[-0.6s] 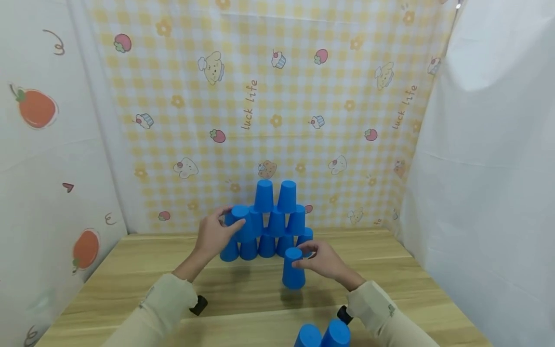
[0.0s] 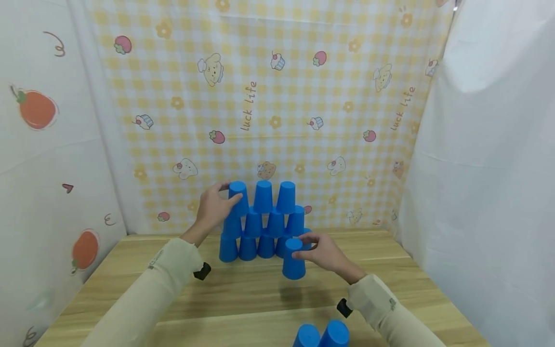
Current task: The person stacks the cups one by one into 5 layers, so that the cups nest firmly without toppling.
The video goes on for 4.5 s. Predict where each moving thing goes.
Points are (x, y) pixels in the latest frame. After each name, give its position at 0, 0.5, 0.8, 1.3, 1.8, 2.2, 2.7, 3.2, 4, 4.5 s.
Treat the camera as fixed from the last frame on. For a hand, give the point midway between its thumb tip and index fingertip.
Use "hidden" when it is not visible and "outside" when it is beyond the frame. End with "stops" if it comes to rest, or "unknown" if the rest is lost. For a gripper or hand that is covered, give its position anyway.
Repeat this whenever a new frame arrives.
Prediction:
blue plastic cup: (294, 258) (293, 246) (290, 241) (290, 214) (284, 185) (279, 172) stops
left hand: (231, 188) (234, 185) (235, 187) (232, 192) (229, 197) (227, 205) (232, 219) (275, 263) (315, 328) (313, 342)
right hand: (290, 249) (291, 235) (289, 229) (288, 201) (283, 171) (278, 159) unknown

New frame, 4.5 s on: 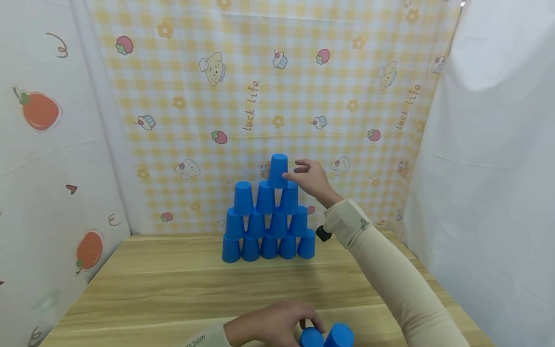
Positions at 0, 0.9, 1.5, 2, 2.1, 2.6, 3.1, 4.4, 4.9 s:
blue plastic cup: (311, 338) (302, 325) (287, 283) (271, 239) (269, 234) (258, 206) (249, 173) (256, 170) (255, 170)
left hand: (317, 346) (302, 322) (286, 276) (267, 227) (263, 220) (251, 193) (243, 159) (249, 160) (246, 165)
right hand: (287, 167) (293, 194) (291, 202) (292, 201) (293, 201) (295, 209) (302, 231) (342, 327) (338, 340)

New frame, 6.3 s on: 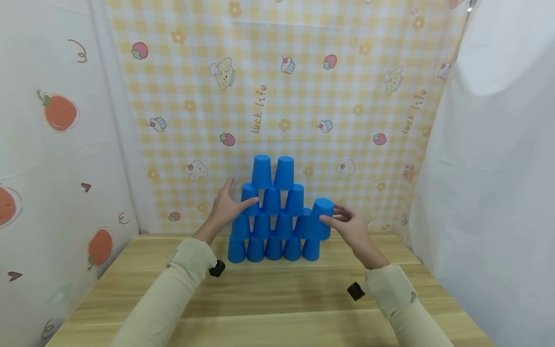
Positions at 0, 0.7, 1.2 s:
blue plastic cup: (320, 219) (290, 163) (276, 141)
right hand: (321, 211) (289, 150) (276, 132)

